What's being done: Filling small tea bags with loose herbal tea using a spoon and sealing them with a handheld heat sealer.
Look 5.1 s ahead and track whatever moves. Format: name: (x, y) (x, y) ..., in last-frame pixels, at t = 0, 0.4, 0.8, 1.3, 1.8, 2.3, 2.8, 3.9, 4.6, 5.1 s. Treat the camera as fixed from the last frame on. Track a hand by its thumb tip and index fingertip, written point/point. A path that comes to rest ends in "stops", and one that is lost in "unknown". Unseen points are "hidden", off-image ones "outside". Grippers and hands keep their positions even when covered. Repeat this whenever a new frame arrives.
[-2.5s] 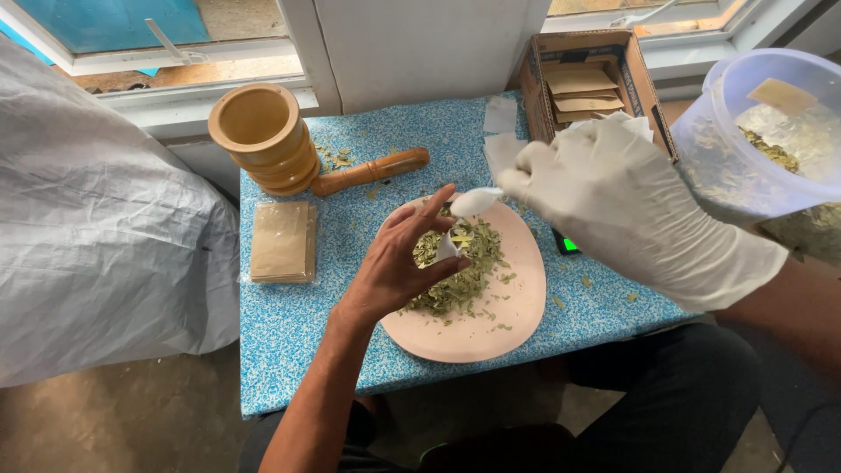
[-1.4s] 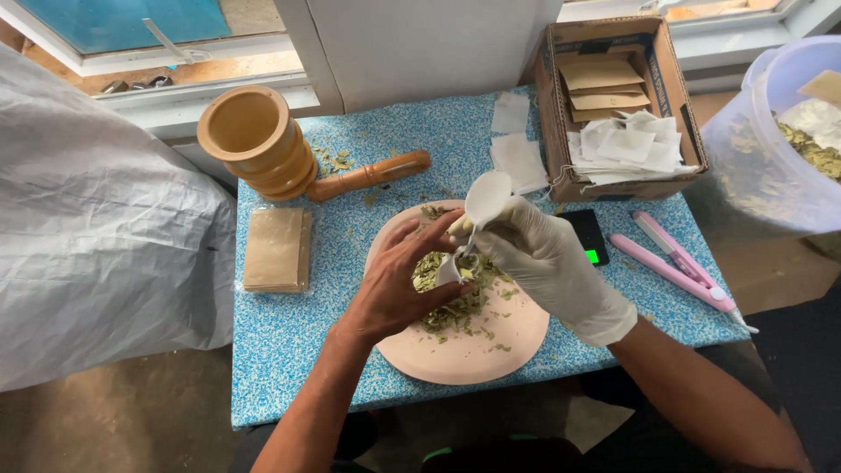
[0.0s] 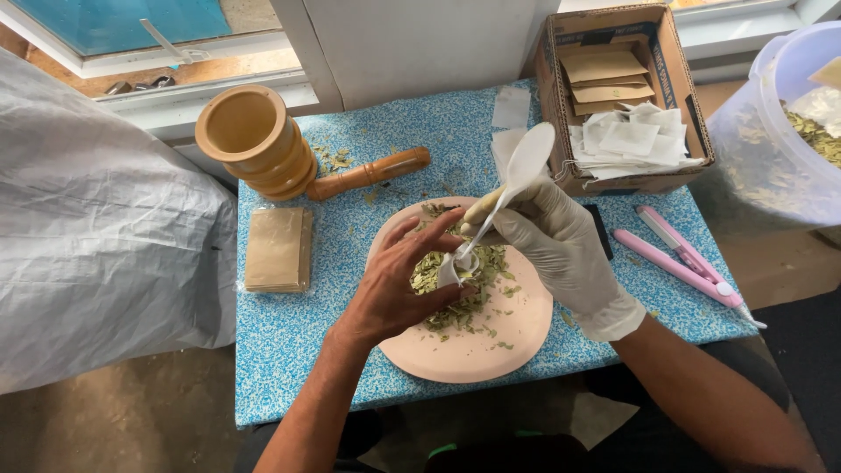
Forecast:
white plastic spoon: (507, 192) (509, 194) (496, 202) (486, 232) (527, 221) (516, 241) (513, 236) (515, 238) (498, 240) (472, 249)
small white tea bag: (455, 271) (457, 272) (454, 270) (452, 271) (403, 241) (404, 246) (408, 254) (414, 262) (433, 273) (431, 275)
left hand: (467, 292)/(463, 205) (463, 294)/(460, 208) (465, 293)/(458, 204) (466, 290)/(458, 203) (422, 263)/(396, 187) (419, 269)/(420, 212) (422, 274)/(424, 218) (430, 285)/(433, 223) (451, 292)/(455, 232) (452, 293)/(454, 228)
right hand: (488, 211)/(482, 204) (487, 213)/(479, 207) (479, 223)/(473, 214) (471, 254)/(464, 234) (548, 230)/(547, 219) (533, 237)/(534, 236) (525, 233)/(528, 230) (529, 234)/(528, 233) (509, 237)/(503, 227) (523, 198)/(508, 231)

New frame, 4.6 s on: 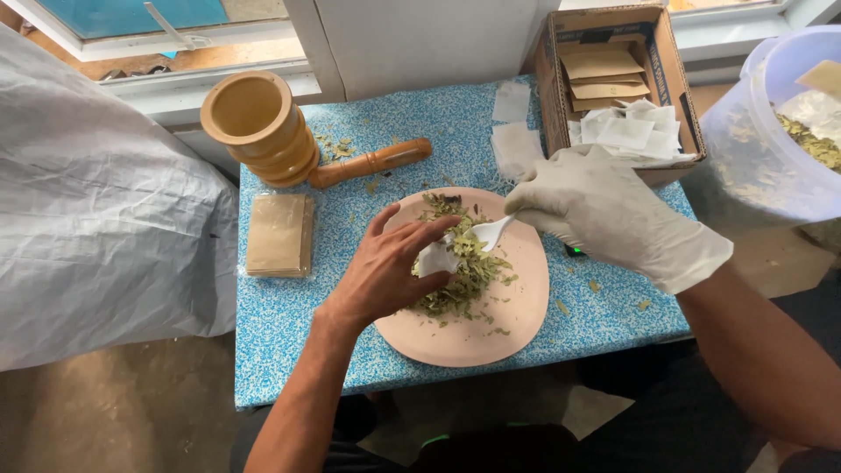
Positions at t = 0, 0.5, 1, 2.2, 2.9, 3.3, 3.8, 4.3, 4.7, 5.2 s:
white plastic spoon: (502, 225) (478, 231) (470, 214) (491, 303) stops
small white tea bag: (436, 259) (434, 261) (434, 248) (444, 224) (462, 211) (463, 219) (456, 230) (462, 241) (434, 220) (462, 234)
left hand: (453, 277)/(458, 218) (455, 278)/(458, 215) (449, 273)/(447, 200) (466, 250)/(430, 171) (444, 226)/(443, 215) (458, 234)/(451, 193) (457, 240)/(443, 228) (456, 236)/(451, 209) (424, 212)/(419, 208) (445, 227)/(433, 191)
right hand: (512, 223)/(506, 213) (526, 185)/(512, 217) (541, 159)/(528, 194) (447, 257)/(457, 226) (479, 202)/(469, 188) (477, 214)/(463, 212) (454, 244)/(462, 214) (475, 225)/(448, 211) (460, 242)/(475, 207) (487, 222)/(481, 216)

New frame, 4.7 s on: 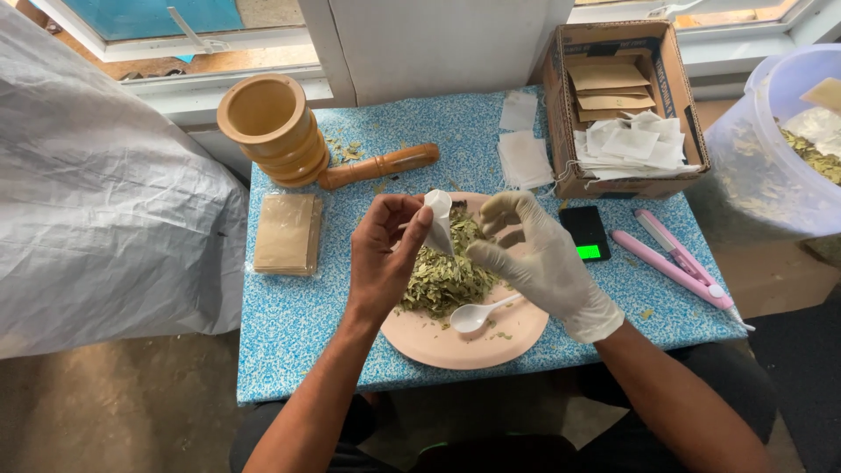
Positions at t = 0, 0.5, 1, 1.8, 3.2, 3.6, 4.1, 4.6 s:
small white tea bag: (439, 222) (466, 236) (455, 210) (575, 208) (579, 225) stops
left hand: (429, 214)/(424, 211) (449, 229)/(439, 194) (431, 214)/(427, 207) (385, 233)/(380, 212) (375, 272)/(375, 229) (382, 252)/(370, 219) (357, 210)/(356, 193) (353, 200)/(353, 187)
right hand: (463, 244)/(479, 211) (490, 226)/(485, 220) (466, 249)/(494, 203) (593, 225)/(602, 217) (597, 219)/(576, 221) (652, 199)/(624, 189) (642, 207)/(634, 206) (598, 229)/(594, 220)

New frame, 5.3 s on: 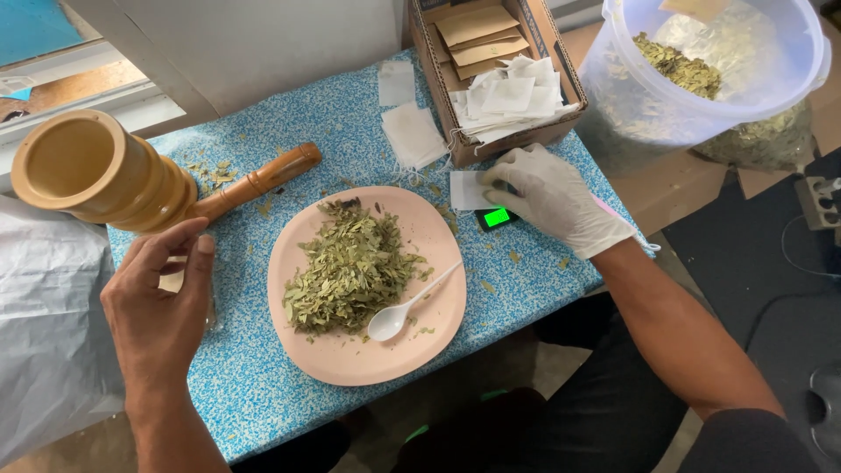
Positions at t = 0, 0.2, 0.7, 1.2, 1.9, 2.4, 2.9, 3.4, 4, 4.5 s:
small white tea bag: (474, 189) (474, 189) (467, 185) (375, 256) (354, 247) (320, 239) (366, 251) (333, 233) (295, 226) (316, 233)
pink handheld heat sealer: (605, 210) (605, 210) (605, 210) (605, 210) (605, 210) (605, 210) (605, 210) (581, 208) (564, 207) (382, 237)
left hand: (206, 241)/(204, 224) (208, 240)/(205, 225) (234, 238)/(234, 221) (363, 266)/(360, 234) (348, 272)/(343, 239) (338, 255)/(328, 262) (385, 292)/(333, 209) (313, 244)/(324, 232) (280, 249)/(297, 226) (308, 263)/(299, 205)
right hand: (489, 196)/(487, 183) (488, 196)/(485, 182) (486, 189)/(479, 183) (381, 269)/(382, 257) (371, 241)/(369, 225) (363, 268)/(362, 191) (396, 230)/(367, 161) (513, 195)/(523, 144) (570, 224)/(576, 191) (412, 247)/(391, 171)

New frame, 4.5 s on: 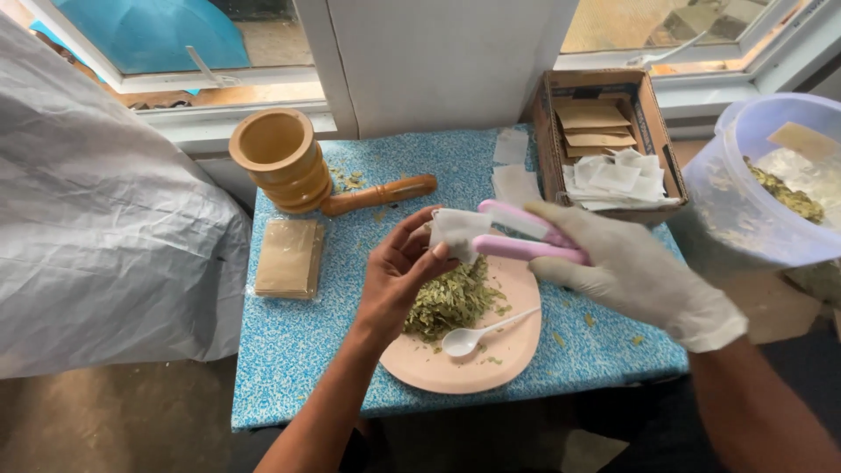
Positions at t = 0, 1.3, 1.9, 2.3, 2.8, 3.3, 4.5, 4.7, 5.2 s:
small white tea bag: (459, 233) (470, 252) (465, 250) (472, 268) (470, 287) (478, 287) (475, 277) stops
pink handheld heat sealer: (539, 238) (513, 230) (511, 247) (510, 265) (503, 290) (504, 294) (506, 283) stops
left hand: (444, 255)/(441, 211) (463, 259)/(460, 221) (451, 266)/(461, 235) (449, 284)/(465, 259) (449, 294)/(458, 287) (454, 298)/(461, 292) (451, 274)/(449, 269) stops
right hand: (532, 265)/(523, 204) (502, 256)/(482, 226) (504, 271)/(483, 242) (507, 292)/(469, 268) (508, 314)/(486, 285) (507, 316)/(488, 286) (506, 305)/(491, 279) (507, 304)/(484, 273) (507, 304)/(483, 274)

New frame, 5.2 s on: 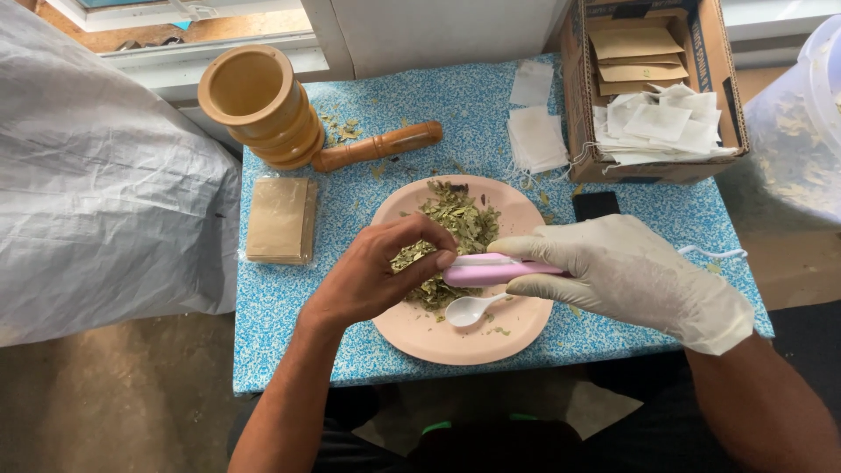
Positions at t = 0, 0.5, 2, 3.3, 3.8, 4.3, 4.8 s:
small white tea bag: (480, 261) (476, 274) (478, 245) (471, 244) (469, 243) stops
pink handheld heat sealer: (515, 269) (514, 276) (526, 234) (514, 223) (509, 221) (502, 224) (497, 225)
left hand: (452, 259)/(450, 257) (440, 250)/(446, 257) (443, 252)/(463, 226) (478, 270)/(486, 243) (470, 257)/(482, 245) (465, 251)/(481, 237) (464, 251)/(480, 239)
right hand: (517, 289)/(490, 252) (517, 295)/(491, 258) (532, 259)/(506, 212) (519, 245)/(497, 198) (515, 244)/(491, 196) (506, 244)/(484, 199) (501, 247)/(478, 202)

